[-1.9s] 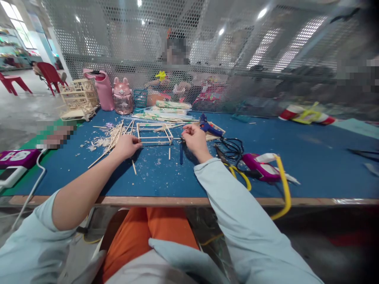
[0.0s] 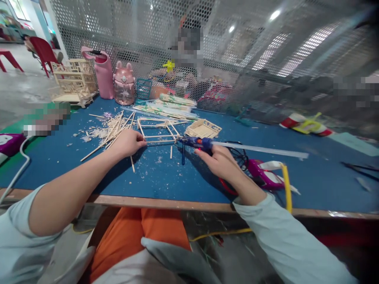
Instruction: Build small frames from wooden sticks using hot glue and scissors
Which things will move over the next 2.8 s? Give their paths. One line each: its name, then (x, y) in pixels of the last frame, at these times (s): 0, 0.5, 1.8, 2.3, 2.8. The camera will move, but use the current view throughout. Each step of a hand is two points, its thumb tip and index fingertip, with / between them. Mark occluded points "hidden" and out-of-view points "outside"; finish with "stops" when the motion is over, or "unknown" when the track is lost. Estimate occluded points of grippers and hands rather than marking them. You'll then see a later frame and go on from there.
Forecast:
small rectangular wooden stick frame: (158, 131) (158, 132) (158, 132) (166, 130) (167, 129)
blue hot glue gun: (200, 144) (197, 143) (205, 146) (219, 140) (193, 142)
left hand: (146, 143)/(144, 146) (146, 143)/(144, 146) (133, 133)/(138, 131) (143, 129)/(149, 131) (145, 128)/(150, 129)
right hand: (197, 149)/(199, 154) (195, 148)/(197, 152) (201, 150)/(200, 144) (214, 144)/(204, 149) (189, 148)/(184, 160)

